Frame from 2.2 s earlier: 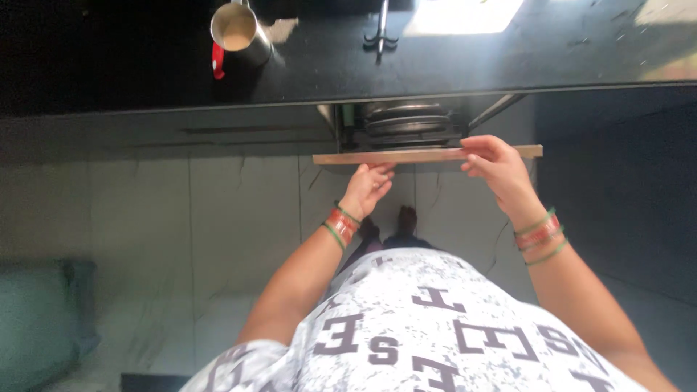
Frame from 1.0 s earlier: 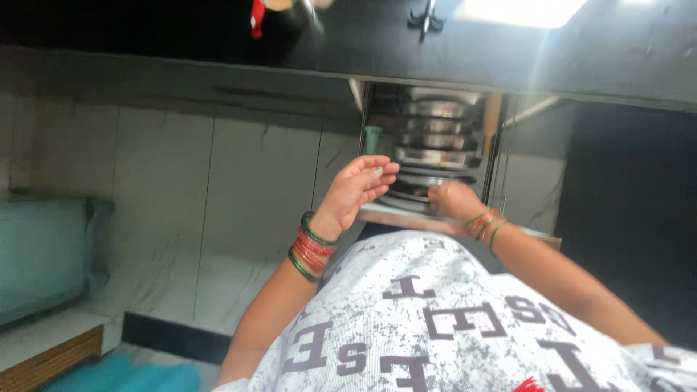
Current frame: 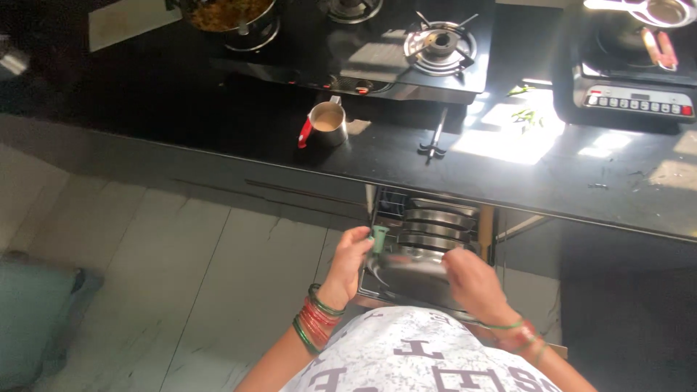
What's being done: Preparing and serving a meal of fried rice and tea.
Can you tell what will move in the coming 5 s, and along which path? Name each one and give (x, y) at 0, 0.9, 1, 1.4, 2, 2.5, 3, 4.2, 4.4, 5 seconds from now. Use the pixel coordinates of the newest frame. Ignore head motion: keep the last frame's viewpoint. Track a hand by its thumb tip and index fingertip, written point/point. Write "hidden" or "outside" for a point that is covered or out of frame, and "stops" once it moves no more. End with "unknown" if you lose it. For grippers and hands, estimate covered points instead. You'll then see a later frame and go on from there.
round steel plate: (414, 280) (250, 238) (218, 225) (203, 164) (179, 88) (191, 67) (196, 60) stops
steel serving spoon: (242, 19) (242, 19) (242, 19) (242, 19) outside outside outside (255, 17) (257, 20) (260, 4)
left hand: (369, 239)/(368, 229) (198, 280)/(203, 274) (168, 274)/(169, 269) (128, 201)/(131, 199) (110, 98)/(120, 103) (133, 61)/(146, 68) (140, 54)/(152, 60) stops
right hand: (448, 270)/(444, 264) (272, 246)/(259, 232) (261, 211)/(242, 190) (255, 80)/(250, 52) (269, 1)/outside outside outside (268, 10)/(261, 19) (271, 11)/(264, 21) (279, 3)/(274, 8)

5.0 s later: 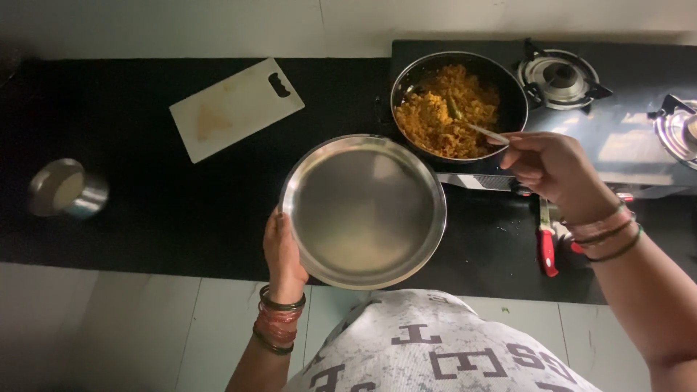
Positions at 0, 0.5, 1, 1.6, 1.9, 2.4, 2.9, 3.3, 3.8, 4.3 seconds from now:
round steel plate: (363, 212) (364, 214) (361, 220) (357, 220) (358, 220) (357, 223) (365, 225) stops
steel serving spoon: (470, 126) (425, 177) (429, 162) (486, 126) (454, 143) (461, 131) (454, 147) (428, 176) (506, 127) (462, 158)
portion of fried rice: (438, 107) (400, 173) (391, 192) stops
left hand: (282, 216)/(283, 204) (281, 217)/(282, 209) (280, 220)/(283, 210) (277, 220)/(279, 209) (280, 219)/(282, 206) (277, 227)/(276, 217) (280, 227)/(283, 216) stops
right hand: (518, 137)/(507, 143) (479, 207)/(462, 187) (493, 200)/(473, 178) (517, 138)/(510, 136) (493, 146)/(478, 148) (505, 139)/(490, 138) (520, 164)/(499, 158) (485, 205)/(461, 186) (543, 140)/(528, 135) (507, 154)/(493, 158)

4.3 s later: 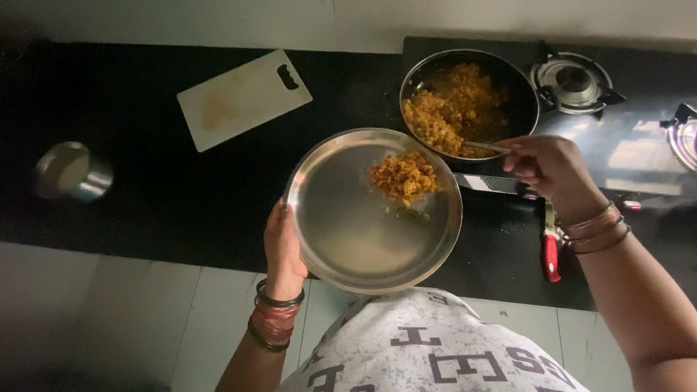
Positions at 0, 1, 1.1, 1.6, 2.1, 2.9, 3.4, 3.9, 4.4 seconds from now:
steel serving spoon: (475, 145) (440, 155) (440, 168) (493, 99) (512, 86) (466, 121) (496, 110) (440, 173) (445, 165)
right hand: (522, 142)/(506, 146) (491, 182)/(475, 166) (488, 186)/(469, 168) (537, 123)/(523, 114) (550, 102)/(532, 101) (509, 126)/(494, 126) (542, 125)/(527, 118) (478, 195)/(455, 172) (497, 192)/(472, 169)

